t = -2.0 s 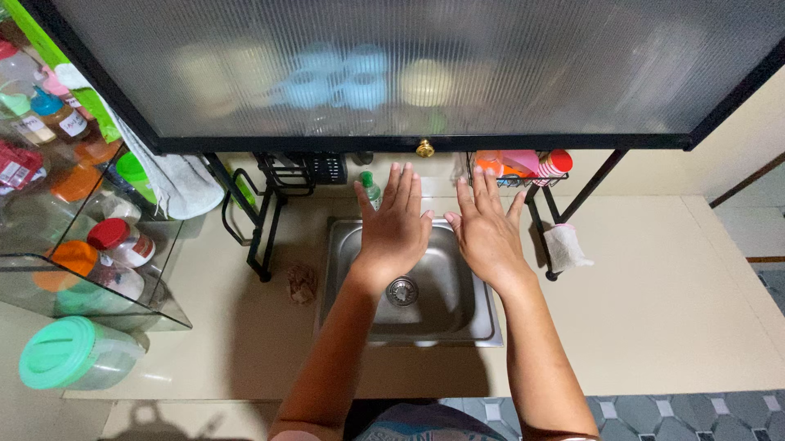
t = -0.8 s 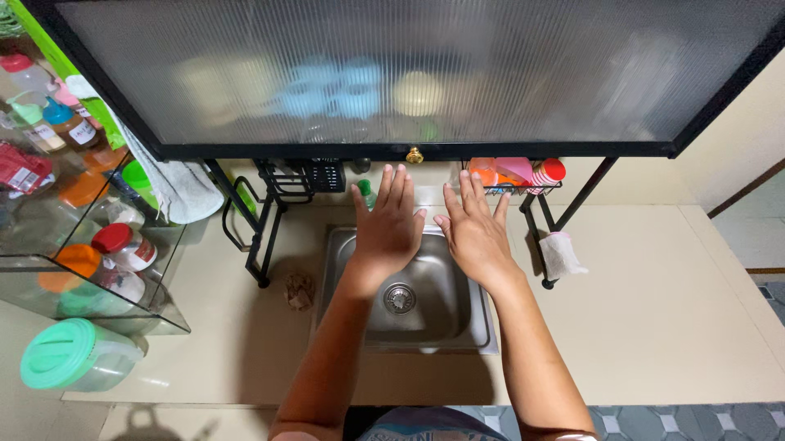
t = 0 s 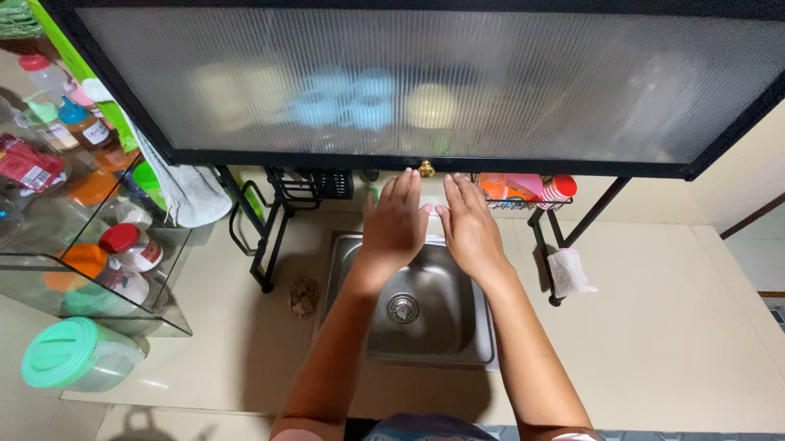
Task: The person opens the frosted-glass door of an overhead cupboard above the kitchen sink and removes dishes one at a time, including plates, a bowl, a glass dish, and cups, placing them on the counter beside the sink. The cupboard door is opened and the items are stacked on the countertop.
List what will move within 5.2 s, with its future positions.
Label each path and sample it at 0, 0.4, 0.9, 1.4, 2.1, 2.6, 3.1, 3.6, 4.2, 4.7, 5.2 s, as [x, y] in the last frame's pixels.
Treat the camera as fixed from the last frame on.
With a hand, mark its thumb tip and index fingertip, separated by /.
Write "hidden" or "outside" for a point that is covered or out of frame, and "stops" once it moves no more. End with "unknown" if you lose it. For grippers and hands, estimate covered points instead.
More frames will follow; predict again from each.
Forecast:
black-framed frosted-glass cupboard door: [429, 92] [429, 92] [430, 94] [430, 99] [433, 98] [437, 98] [438, 93] [441, 91] [447, 74] [455, 52] [458, 45]
left hand: [428, 210]/[413, 173] [425, 201]/[418, 168] [425, 200]/[421, 171] [425, 206]/[423, 184] [424, 208]/[420, 187] [426, 199]/[423, 189] [429, 192]/[426, 182] [433, 186]/[428, 173] [432, 176]/[389, 127] [439, 141]/[383, 101] [443, 130]/[382, 95]
right hand: [439, 207]/[450, 179] [437, 193]/[441, 168] [437, 191]/[436, 173] [436, 206]/[437, 186] [435, 210]/[437, 188] [437, 221]/[439, 185] [446, 200]/[445, 176] [458, 188]/[457, 167] [474, 161]/[477, 137] [499, 127]/[491, 106] [508, 110]/[493, 87]

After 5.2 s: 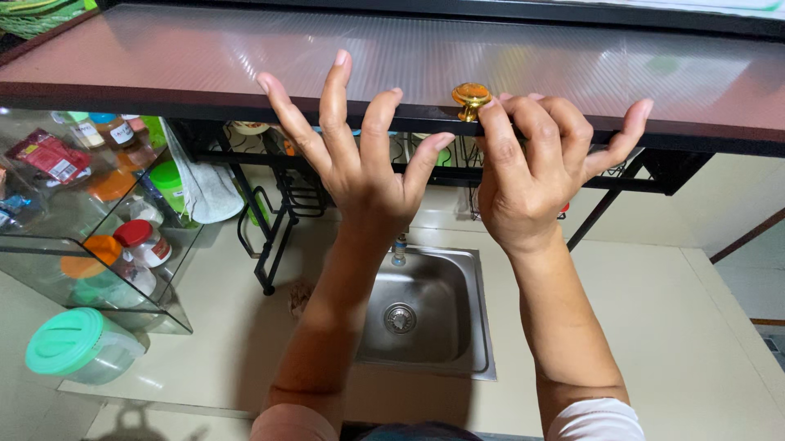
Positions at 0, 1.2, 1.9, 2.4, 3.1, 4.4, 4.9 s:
black-framed frosted-glass cupboard door: [456, 59] [456, 48] [460, 50] [464, 47] [454, 50] [453, 24] [450, 25]
left hand: [442, 134]/[390, 101] [386, 114]/[298, 49] [402, 121]/[323, 83] [400, 120]/[325, 85] [383, 119]/[316, 74] [416, 97]/[363, 46] [413, 87]/[366, 33]
right hand: [500, 118]/[486, 97] [485, 110]/[508, 85] [484, 111]/[515, 89] [493, 110]/[521, 90] [540, 120]/[540, 92] [504, 94]/[519, 47] [508, 85]/[514, 38]

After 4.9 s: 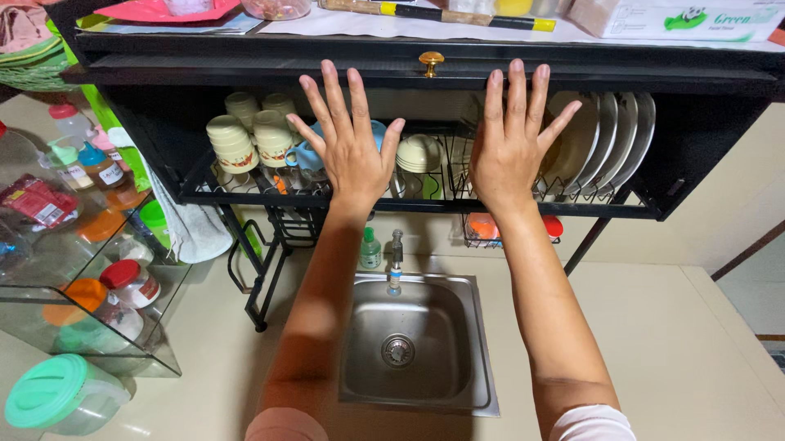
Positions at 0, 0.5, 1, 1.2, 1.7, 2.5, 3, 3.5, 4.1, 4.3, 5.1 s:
left hand: [401, 120]/[352, 71] [400, 113]/[355, 64] [398, 111]/[356, 63] [391, 114]/[360, 66] [419, 153]/[392, 108] [502, 217]/[494, 177] [565, 217]/[559, 183] [577, 214]/[572, 188] [578, 188]/[575, 168] [581, 189]/[578, 168] [597, 192]/[597, 167]
right hand: [495, 116]/[497, 72] [498, 112]/[493, 62] [500, 114]/[494, 61] [494, 121]/[495, 69] [485, 162]/[498, 109] [538, 217]/[565, 179] [592, 220]/[618, 186] [596, 213]/[615, 183] [584, 185]/[608, 160] [585, 176]/[606, 156] [594, 168]/[604, 150]

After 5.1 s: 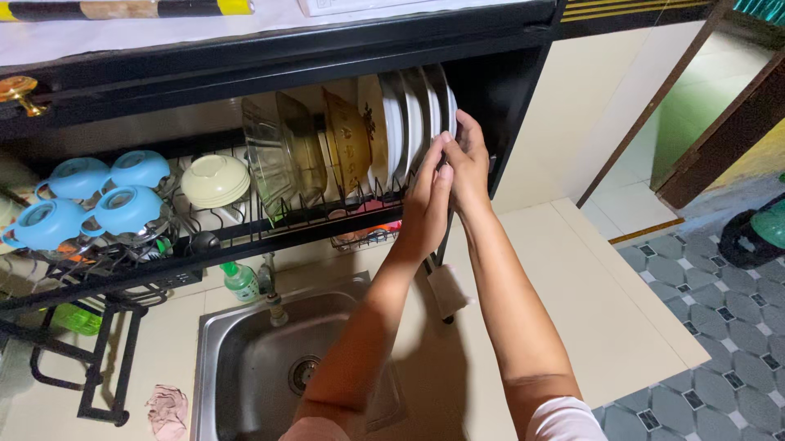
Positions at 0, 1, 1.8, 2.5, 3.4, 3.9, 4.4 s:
white dish with blue-patterned rim: [448, 113] [449, 111] [462, 123] [491, 180] [520, 263] [532, 303] [543, 322]
left hand: [443, 170]/[441, 138] [440, 165]/[440, 130] [455, 200]/[462, 155] [474, 230]/[482, 203] [450, 267]/[453, 252] [462, 304]/[465, 292] [484, 315]/[487, 305]
right hand: [447, 135]/[454, 113] [454, 121]/[471, 106] [479, 146]/[498, 127] [528, 187]/[539, 167] [593, 290]/[583, 273] [602, 338]/[588, 329] [602, 356]/[583, 345]

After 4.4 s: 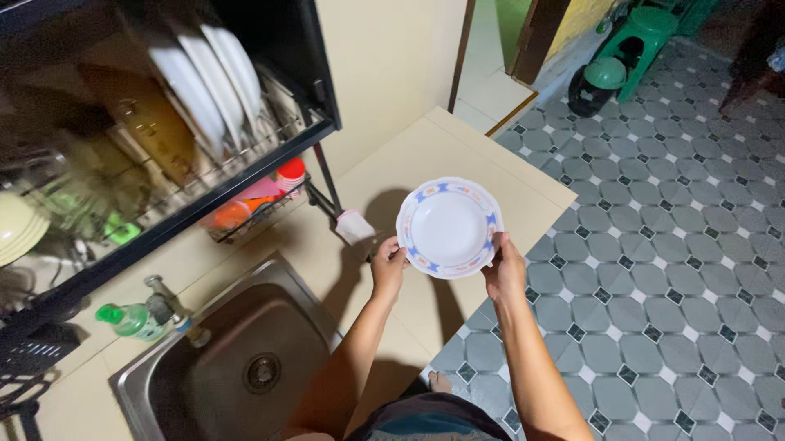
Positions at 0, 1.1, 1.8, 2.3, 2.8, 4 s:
white dish with blue-patterned rim: [449, 228] [460, 223] [458, 216] [459, 212] [461, 204] [462, 198]
left hand: [406, 244]/[405, 234] [421, 239]/[420, 231] [420, 236]/[420, 232] [422, 232]/[421, 228] [426, 222]/[414, 216] [416, 212]/[409, 199]
right hand: [508, 234]/[492, 231] [503, 233]/[476, 240] [499, 230]/[476, 238] [498, 225]/[475, 232] [486, 217]/[488, 229] [455, 209]/[459, 199]

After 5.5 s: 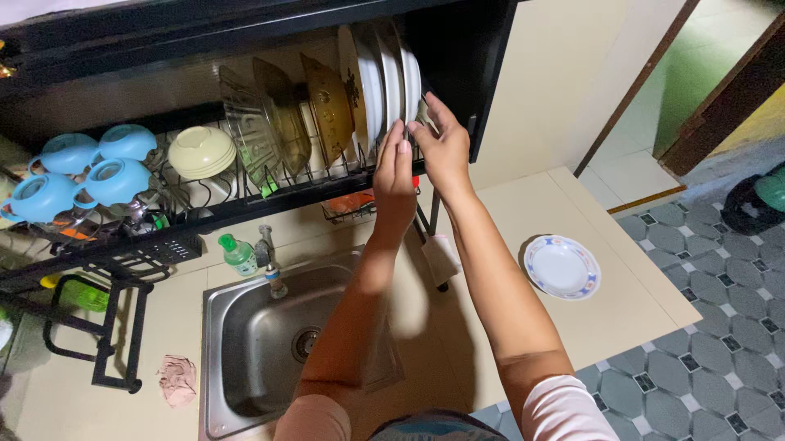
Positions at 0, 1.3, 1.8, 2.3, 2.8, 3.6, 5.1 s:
white plate with red flowers: [408, 77] [411, 84] [416, 81] [424, 82] [426, 89] [462, 116] [559, 262]
left hand: [400, 143]/[399, 121] [412, 148]/[402, 117] [414, 151]/[402, 117] [418, 166]/[407, 126] [429, 175]/[422, 156] [430, 195]/[422, 176] [490, 259]/[497, 248]
right hand: [414, 125]/[431, 97] [405, 118]/[427, 84] [407, 114]/[436, 77] [417, 122]/[451, 85] [424, 140]/[461, 99] [470, 178]/[509, 139] [612, 314]/[613, 299]

